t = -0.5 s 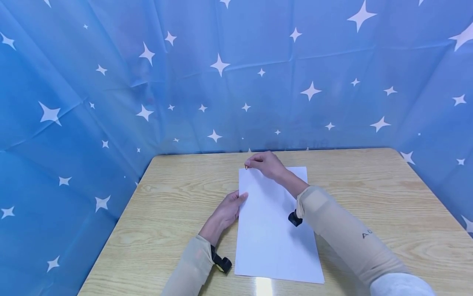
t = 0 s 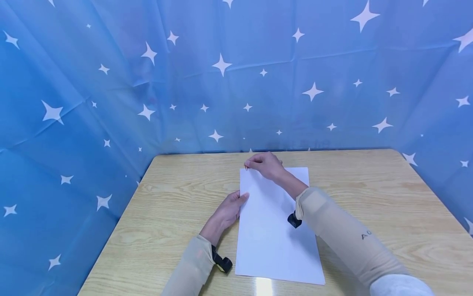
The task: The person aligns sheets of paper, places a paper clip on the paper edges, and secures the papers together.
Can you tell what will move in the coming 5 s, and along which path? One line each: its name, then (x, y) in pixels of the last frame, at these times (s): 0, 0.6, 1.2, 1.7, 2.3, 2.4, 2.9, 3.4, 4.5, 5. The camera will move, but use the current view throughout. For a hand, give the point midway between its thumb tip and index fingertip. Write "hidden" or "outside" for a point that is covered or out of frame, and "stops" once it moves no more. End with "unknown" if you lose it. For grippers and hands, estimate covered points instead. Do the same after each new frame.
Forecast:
right hand: (252, 163) (252, 166) (252, 166) (252, 167) (255, 169) (255, 169) (255, 169) (255, 170) (255, 171) (263, 170)

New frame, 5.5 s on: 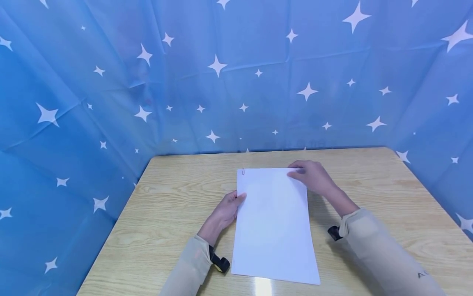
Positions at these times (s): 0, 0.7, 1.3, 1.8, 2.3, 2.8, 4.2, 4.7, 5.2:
right hand: (294, 170) (308, 185) (306, 195) (305, 197) (306, 195) (311, 199) (311, 194) stops

